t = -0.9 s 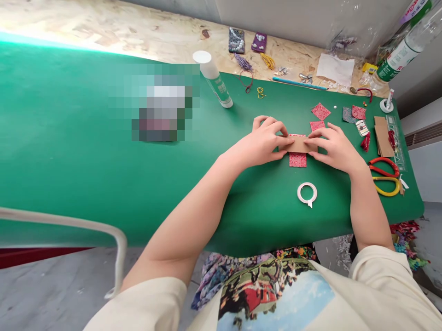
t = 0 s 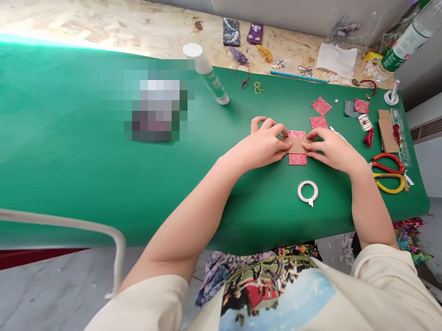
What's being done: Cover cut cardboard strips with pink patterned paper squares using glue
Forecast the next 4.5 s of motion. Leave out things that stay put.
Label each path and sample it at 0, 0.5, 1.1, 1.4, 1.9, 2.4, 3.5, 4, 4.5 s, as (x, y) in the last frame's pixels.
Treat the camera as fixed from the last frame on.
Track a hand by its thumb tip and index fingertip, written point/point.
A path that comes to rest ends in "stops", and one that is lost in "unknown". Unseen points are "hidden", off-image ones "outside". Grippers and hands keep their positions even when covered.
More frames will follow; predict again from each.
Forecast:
brown cardboard strip: (298, 145) (298, 151) (298, 151) (298, 150) (298, 155) (298, 155) (297, 149) (297, 148) (297, 142)
left hand: (285, 149)/(288, 150) (284, 154)/(292, 152) (287, 153)/(287, 157) (285, 154)/(287, 157) (281, 159)/(280, 162) (281, 159)/(281, 162) (282, 151)/(281, 154) (281, 150)/(283, 152) (281, 146)/(286, 141)
right hand: (309, 151)/(302, 151) (311, 157)/(307, 154) (311, 157)/(309, 158) (312, 156)/(311, 156) (310, 161)/(310, 158) (309, 161)/(310, 159) (309, 154)/(305, 144) (309, 154)/(303, 143) (309, 147)/(304, 135)

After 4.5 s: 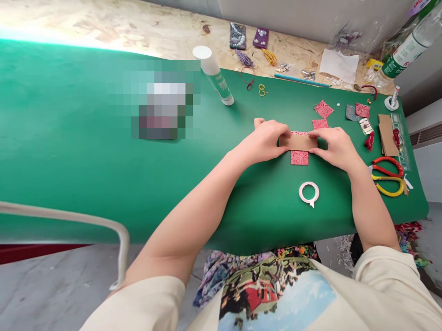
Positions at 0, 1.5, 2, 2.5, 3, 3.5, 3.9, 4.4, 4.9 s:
left hand: (283, 147)/(287, 142) (284, 140)/(288, 133) (284, 141)/(287, 133) (285, 145)/(291, 126) (285, 144)/(291, 127) (285, 147)/(289, 133) (285, 147)/(291, 132) (285, 149)/(289, 140) (283, 152)/(285, 144)

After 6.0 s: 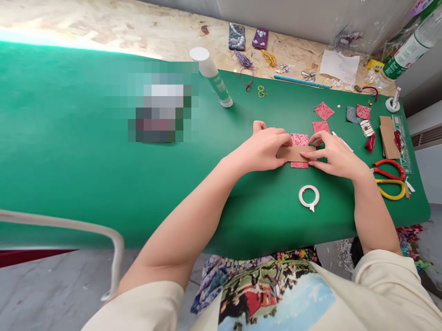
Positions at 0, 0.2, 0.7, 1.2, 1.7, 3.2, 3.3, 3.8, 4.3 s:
brown cardboard strip: (296, 154) (296, 155) (296, 157) (297, 160) (297, 160) (297, 152) (297, 152) (298, 145) (298, 144)
left hand: (283, 157)/(286, 152) (282, 160)/(284, 152) (282, 161)/(286, 154) (280, 164)/(285, 157) (281, 165)/(287, 157) (286, 158)/(293, 144) (286, 158)/(294, 142) (285, 150)/(291, 129) (286, 148)/(293, 124)
right hand: (307, 160)/(302, 159) (310, 161)/(302, 158) (306, 163)/(302, 164) (311, 165)/(296, 154) (309, 165)/(299, 162) (308, 156)/(299, 158) (308, 157)/(298, 158) (310, 147)/(299, 147) (312, 148)/(301, 146)

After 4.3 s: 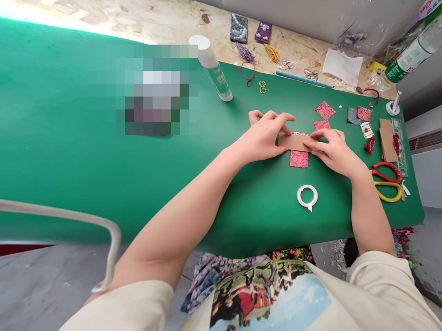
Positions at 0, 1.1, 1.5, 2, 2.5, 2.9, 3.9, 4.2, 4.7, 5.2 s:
left hand: (286, 146)/(294, 123) (284, 145)/(295, 117) (285, 146)/(297, 115) (284, 149)/(297, 118) (285, 149)/(298, 118) (282, 152)/(297, 125) (283, 155)/(297, 125) stops
right hand: (312, 148)/(300, 145) (312, 146)/(299, 144) (312, 147)/(298, 145) (311, 149)/(299, 149) (315, 149)/(300, 147) (311, 152)/(299, 151) (311, 155)/(299, 153) (314, 155)/(302, 151) stops

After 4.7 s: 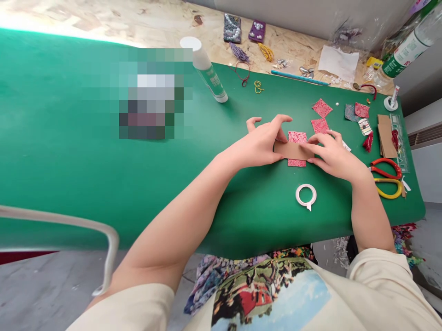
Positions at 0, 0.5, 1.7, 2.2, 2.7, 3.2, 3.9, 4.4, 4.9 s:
left hand: (280, 157)/(291, 125) (280, 156)/(292, 126) (287, 137)/(285, 115) (295, 148)/(295, 126) (294, 149)/(297, 125) (295, 147)/(296, 125) (296, 144)/(293, 123) (298, 138)/(290, 127) (300, 143)/(291, 130)
right hand: (311, 156)/(300, 148) (311, 156)/(300, 148) (304, 146)/(300, 138) (304, 142)/(297, 146) (310, 135)/(306, 142) (306, 143)/(301, 144) (324, 134)/(317, 134) (313, 135)/(305, 135) (304, 144)/(294, 143)

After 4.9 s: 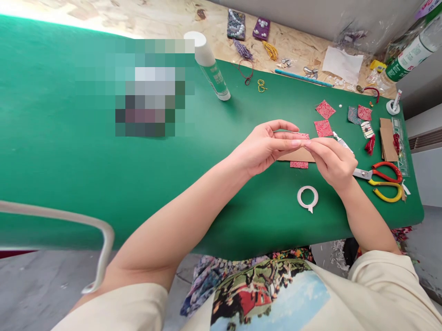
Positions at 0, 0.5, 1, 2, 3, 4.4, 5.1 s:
right hand: (308, 147)/(298, 145) (310, 151)/(301, 151) (307, 153)/(298, 149) (308, 153)/(302, 154) (303, 147)/(298, 144) stops

